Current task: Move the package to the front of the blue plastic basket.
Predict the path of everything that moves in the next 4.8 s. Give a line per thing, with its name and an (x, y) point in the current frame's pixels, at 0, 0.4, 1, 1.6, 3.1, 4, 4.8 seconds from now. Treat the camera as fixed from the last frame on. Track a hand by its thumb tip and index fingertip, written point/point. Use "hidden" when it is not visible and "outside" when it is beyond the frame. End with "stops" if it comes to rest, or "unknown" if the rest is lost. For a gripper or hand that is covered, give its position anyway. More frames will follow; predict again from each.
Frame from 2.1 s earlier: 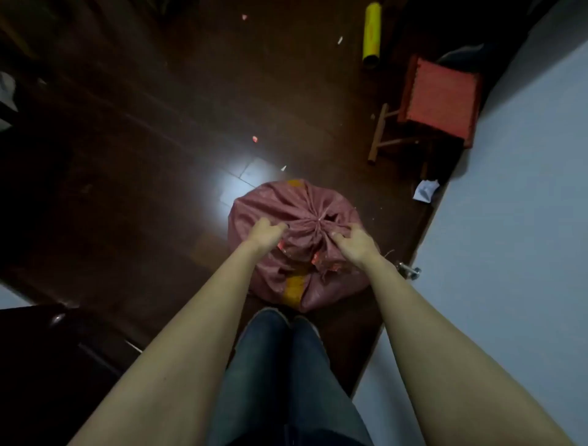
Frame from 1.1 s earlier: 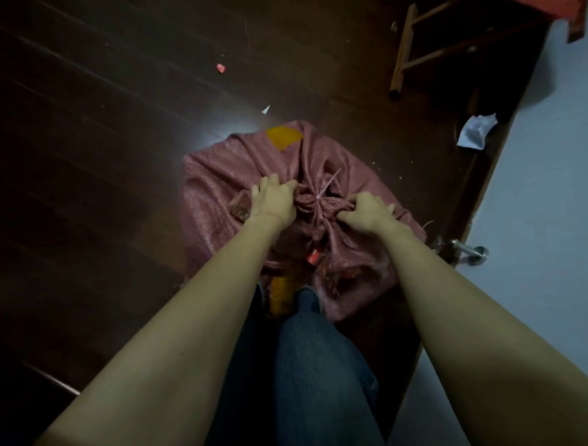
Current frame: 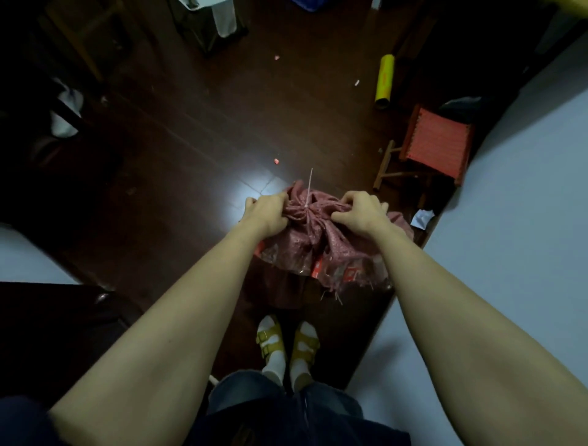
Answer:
pink woven sack with yellow tape: (314, 246) (291, 209) (290, 141) (281, 28) outside outside outside
left hand: (284, 213)/(286, 198) (258, 165)/(261, 152) (260, 68)/(261, 58) outside outside outside outside
right hand: (332, 210)/(337, 206) (314, 155)/(326, 143) (318, 63)/(327, 57) outside outside outside outside

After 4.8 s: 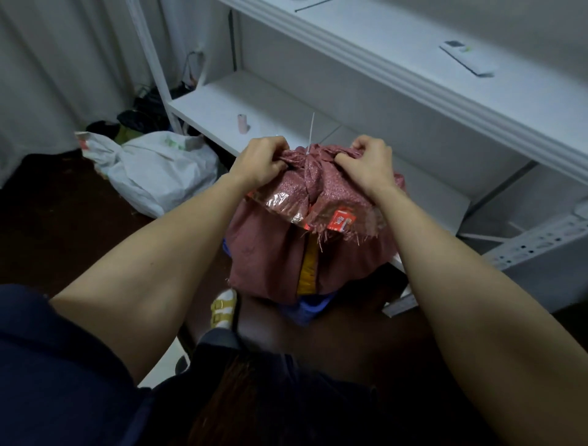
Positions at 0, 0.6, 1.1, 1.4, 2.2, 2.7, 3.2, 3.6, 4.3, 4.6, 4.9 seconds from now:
pink woven sack with yellow tape: (309, 228) (322, 222) (370, 270) (376, 371) (315, 433) (290, 405) (304, 409) (311, 396) (316, 398) (315, 394) (323, 392)
left hand: (282, 158)/(282, 150) (319, 124)/(318, 125) (363, 172)/(351, 170) (407, 302)/(407, 299) (331, 387)/(339, 396) (321, 366)/(327, 371) (319, 366)/(326, 369) (305, 358)/(311, 362) (280, 317)/(283, 325) (277, 290)/(279, 296) (276, 252)/(280, 259)
right hand: (339, 151)/(347, 157) (353, 137)/(357, 141) (392, 208)/(391, 221) (440, 378)/(431, 399) outside (308, 420)/(307, 425) (313, 403)/(313, 407) (303, 391)/(314, 401) (273, 358)/(279, 367) (274, 337)/(281, 344) (277, 282)/(279, 283)

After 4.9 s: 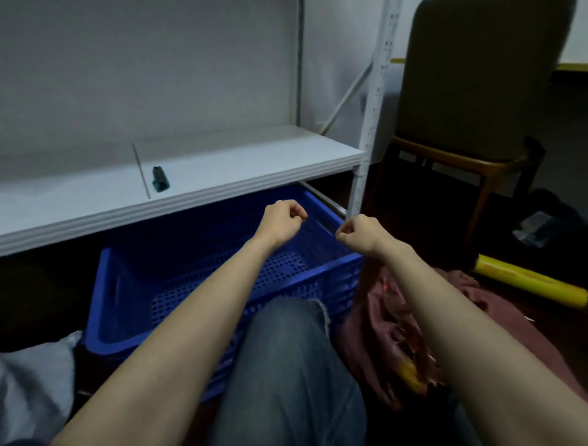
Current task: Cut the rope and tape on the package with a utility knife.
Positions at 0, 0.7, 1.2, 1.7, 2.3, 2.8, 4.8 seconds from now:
pink woven sack with yellow tape: (423, 340) (423, 340) (423, 340) (423, 340) (423, 340) (451, 380) (446, 335)
green utility knife: (160, 178) (158, 172) (166, 176) (303, 173) (516, 225) (497, 236) hidden
left hand: (293, 218)/(305, 218) (178, 181)/(173, 171) (160, 187)/(156, 180) (297, 184)/(293, 174) (476, 258)/(491, 253) (432, 283)/(427, 289) (455, 203)/(468, 209)
right hand: (342, 234)/(338, 240) (266, 209)/(265, 215) (269, 212)/(267, 218) (299, 192)/(295, 203) (492, 231)/(481, 233) (494, 233)/(489, 239) (522, 234)/(512, 235)

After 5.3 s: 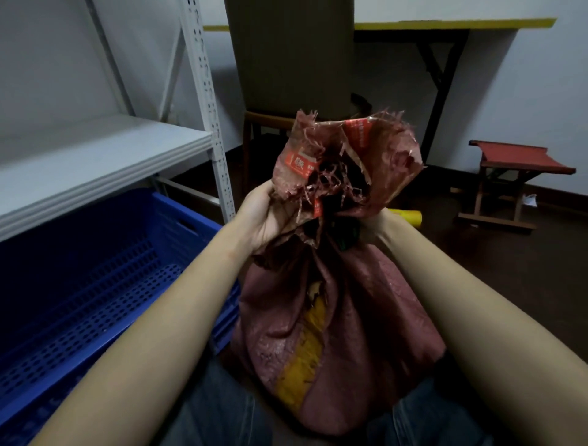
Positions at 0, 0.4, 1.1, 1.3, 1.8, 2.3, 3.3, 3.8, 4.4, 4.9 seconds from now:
pink woven sack with yellow tape: (335, 294) (335, 299) (338, 267) (333, 262) (318, 311) (327, 294) (317, 317) (319, 319) (318, 312) (320, 296)
green utility knife: hidden hidden (361, 203) (354, 193) (338, 240) (353, 242) (379, 217) (352, 209) (340, 203) (342, 194)
left hand: (288, 181)/(308, 178) (278, 185)/(294, 187) (318, 218)/(304, 196) (321, 197)/(304, 180) (312, 237)/(296, 252) (305, 195)/(309, 196) (258, 213)/(261, 211) (272, 210)/(275, 213) (281, 202)/(278, 206) (301, 193)/(307, 186)

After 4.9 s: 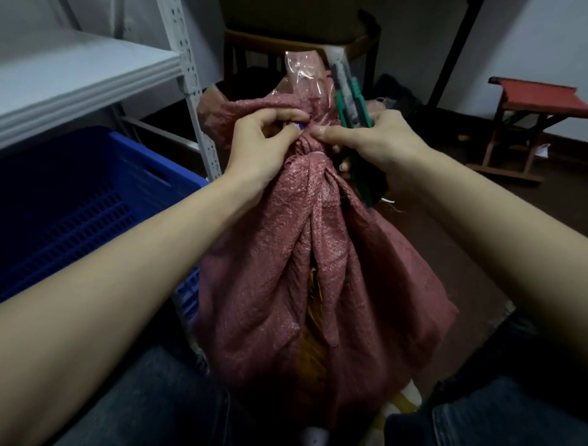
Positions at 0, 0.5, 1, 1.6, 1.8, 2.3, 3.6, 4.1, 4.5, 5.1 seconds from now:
pink woven sack with yellow tape: (318, 262) (323, 261) (324, 269) (323, 268) (326, 275) (326, 278) (324, 277) (325, 278) (327, 283) (328, 277)
green utility knife: (355, 129) (361, 123) (367, 147) (375, 148) (378, 147) (377, 138) (361, 173) (359, 175) (365, 190) (354, 178)
left hand: (297, 128)/(306, 117) (330, 151)/(326, 122) (338, 187)/(330, 140) (348, 185)/(325, 144) (350, 175)/(331, 146) (344, 170)/(330, 159) (320, 171)/(299, 174) (332, 176)/(314, 170) (334, 179)/(317, 179) (333, 167)/(305, 176)
right hand: (313, 129)/(331, 135) (321, 133)/(334, 130) (328, 142)/(347, 140) (337, 137)/(360, 136) (341, 136)/(354, 136) (359, 107)/(363, 138) (342, 180)/(357, 176) (340, 186)/(364, 182) (340, 200)/(352, 189) (332, 187)/(362, 185)

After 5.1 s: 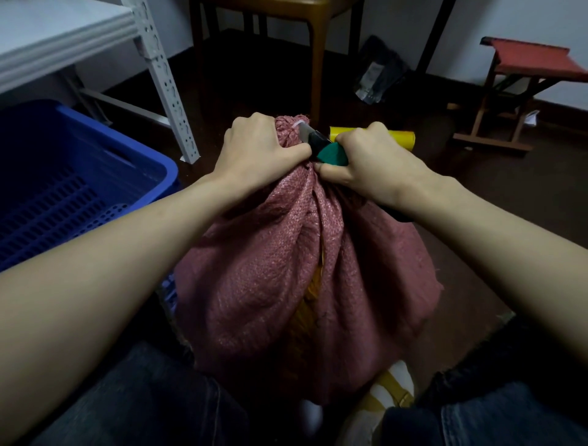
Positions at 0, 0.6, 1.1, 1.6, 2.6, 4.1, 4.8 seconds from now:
pink woven sack with yellow tape: (307, 264) (307, 263) (299, 256) (298, 252) stops
green utility knife: (333, 153) (331, 147) (318, 140) (317, 136) (316, 128) stops
left hand: (308, 140)/(279, 152) (312, 147)/(286, 153) (300, 138)/(283, 155) (294, 135)/(280, 138) (290, 135)/(289, 133) (292, 132)/(291, 128) (292, 132)/(292, 123)
right hand: (308, 164)/(343, 160) (310, 157)/(335, 153) (301, 147)/(320, 143) (302, 144)/(317, 147) (299, 136)/(318, 131) (298, 137)/(313, 135) (299, 136)/(306, 135)

